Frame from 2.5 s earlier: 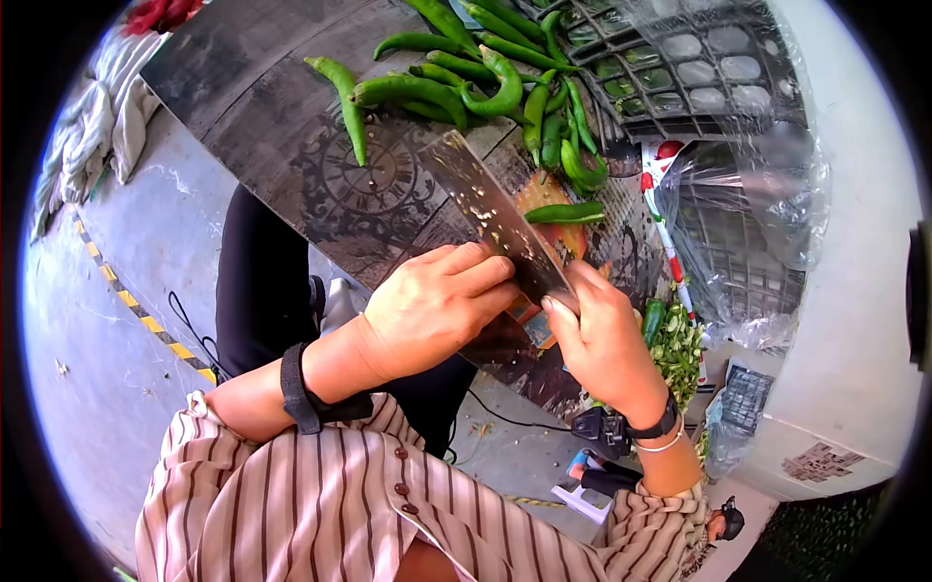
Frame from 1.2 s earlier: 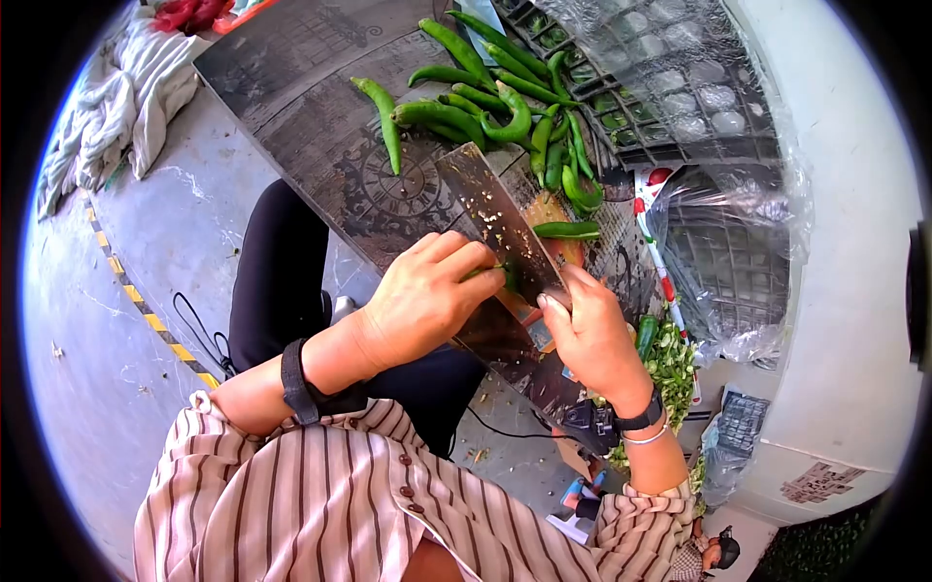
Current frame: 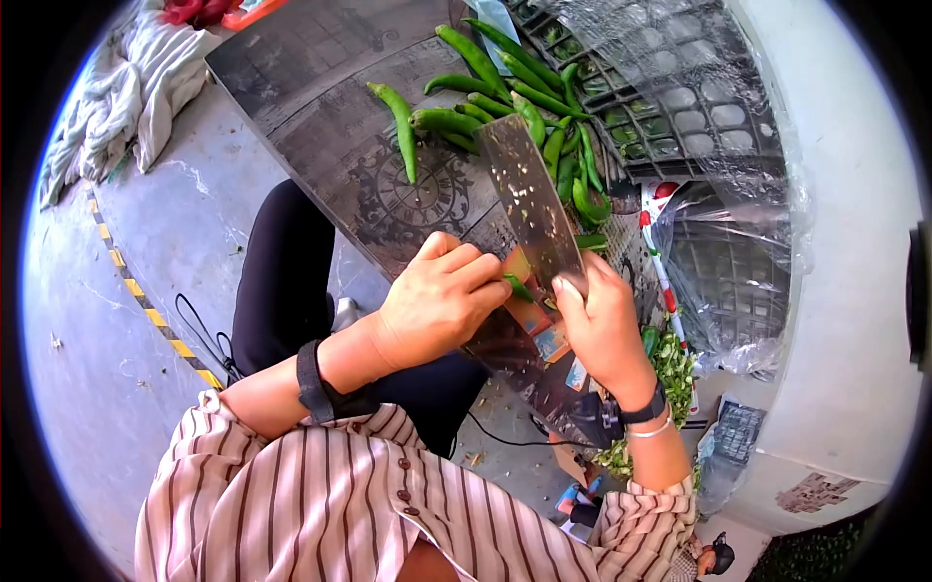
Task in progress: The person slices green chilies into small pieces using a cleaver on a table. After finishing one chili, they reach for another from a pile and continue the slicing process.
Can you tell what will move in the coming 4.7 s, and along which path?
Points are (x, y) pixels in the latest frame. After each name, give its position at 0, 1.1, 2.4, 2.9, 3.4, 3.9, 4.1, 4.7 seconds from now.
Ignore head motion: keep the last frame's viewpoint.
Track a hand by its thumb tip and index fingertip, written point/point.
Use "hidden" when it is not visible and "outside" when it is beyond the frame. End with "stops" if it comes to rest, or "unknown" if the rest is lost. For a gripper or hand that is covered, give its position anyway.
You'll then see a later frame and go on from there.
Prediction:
steel cleaver: (533, 204) (511, 229) (510, 221) (500, 238) (496, 223) (473, 222) (476, 197) (490, 248)
green chili piece: (514, 285) (512, 286) (499, 282) (495, 284) (496, 282) (493, 286) stops
left hand: (488, 304)/(503, 290) (483, 302)/(499, 291) (480, 294)/(475, 287) stops
right hand: (560, 286)/(560, 278) (562, 308)/(563, 303) (553, 302)/(560, 301) (546, 312)/(550, 304) (545, 306)/(547, 301) (527, 299)/(537, 301) (527, 280)/(535, 280) (542, 319)/(551, 319)

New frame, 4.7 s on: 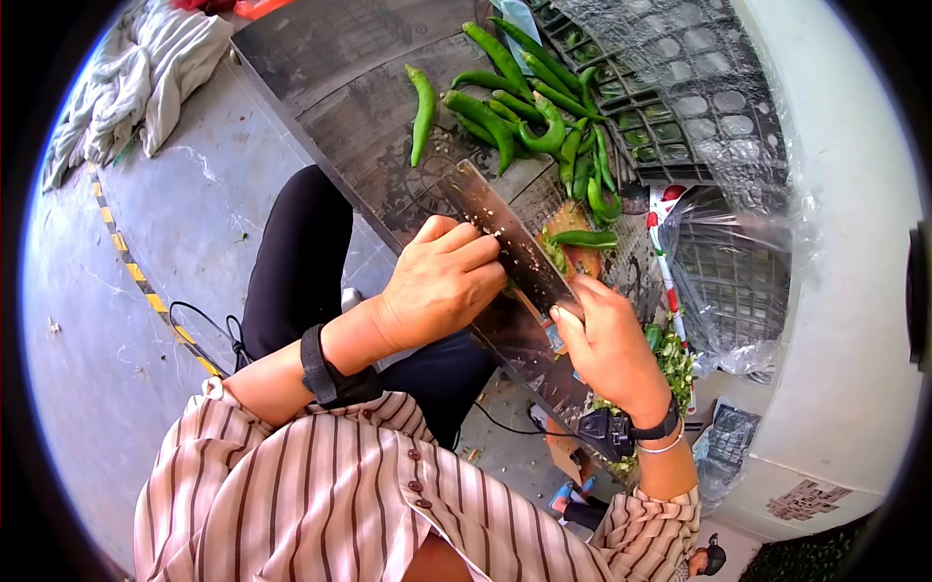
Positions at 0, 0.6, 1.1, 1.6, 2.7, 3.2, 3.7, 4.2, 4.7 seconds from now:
steel cleaver: (510, 240) (515, 195) (505, 222) (493, 237) (476, 218) (487, 216) (467, 192) (665, 231) (694, 312)
green chili piece: (506, 274) (503, 274) (501, 266) (503, 269) hidden hidden hidden (538, 261) (538, 261)
split green chili: (582, 239) (582, 239) (582, 239) (582, 239) (582, 239) (582, 239) (582, 239) (582, 239) (608, 253)
left hand: (495, 285)/(494, 280) (489, 299)/(502, 274) (481, 285)/(484, 267) (482, 278)/(481, 269) (480, 279)/(478, 275) (481, 279)/(477, 274) (479, 279)/(481, 275) (492, 272)/(508, 247) (559, 268)/(575, 258)
right hand: (558, 310)/(566, 311) (542, 278)/(555, 283) (554, 306)/(557, 302) (549, 305)/(556, 298) (535, 289)/(542, 288) (543, 294)/(555, 295) (520, 267)/(534, 272) (638, 312)/(629, 309) (657, 377)/(647, 373)

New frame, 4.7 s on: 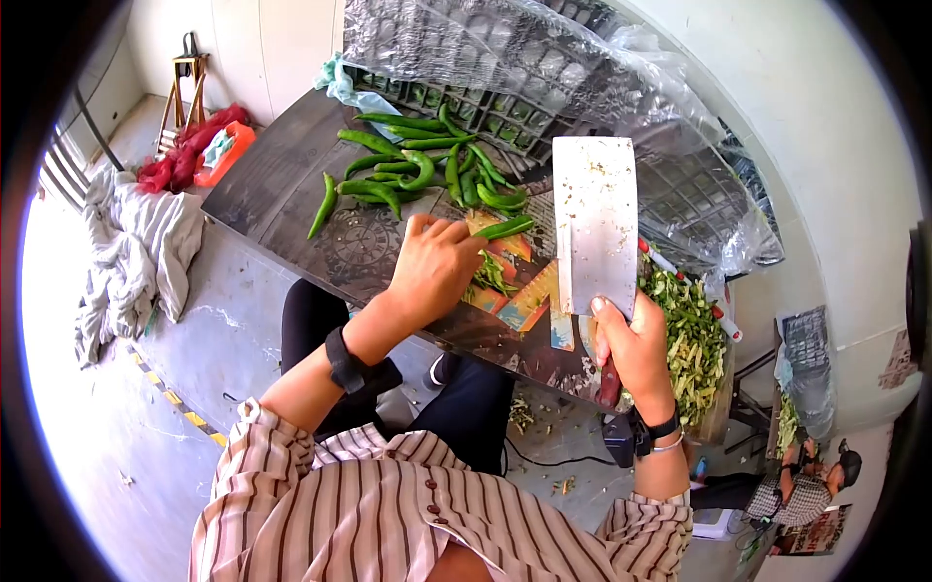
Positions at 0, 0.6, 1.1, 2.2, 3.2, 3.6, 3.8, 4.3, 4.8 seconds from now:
steel cleaver: (596, 226) (609, 250) (458, 295) (503, 262) (464, 245) (442, 250) stops
split green chili: (504, 228) (505, 214) (394, 214) (451, 291) (440, 293) stops
left hand: (473, 261)/(482, 247) (475, 226)/(473, 220) (367, 234)/(368, 218) (430, 304)/(438, 284) (427, 304)/(431, 288) stops
right hand: (597, 301)/(590, 304) (608, 320)/(601, 324) (487, 340)/(495, 352) (524, 314)/(530, 330) (498, 304)/(506, 304) (485, 298)/(489, 297) stops

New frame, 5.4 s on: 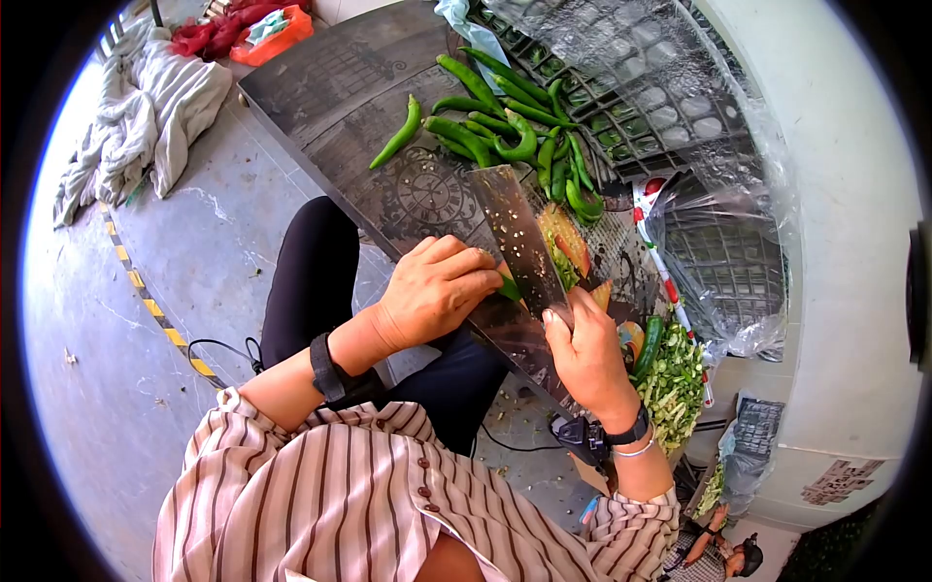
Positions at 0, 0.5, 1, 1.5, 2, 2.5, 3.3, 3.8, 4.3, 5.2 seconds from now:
steel cleaver: (520, 244) (523, 245) (528, 243) (532, 241) (536, 239) (522, 240) (499, 203) (514, 235) (527, 227) (518, 237)

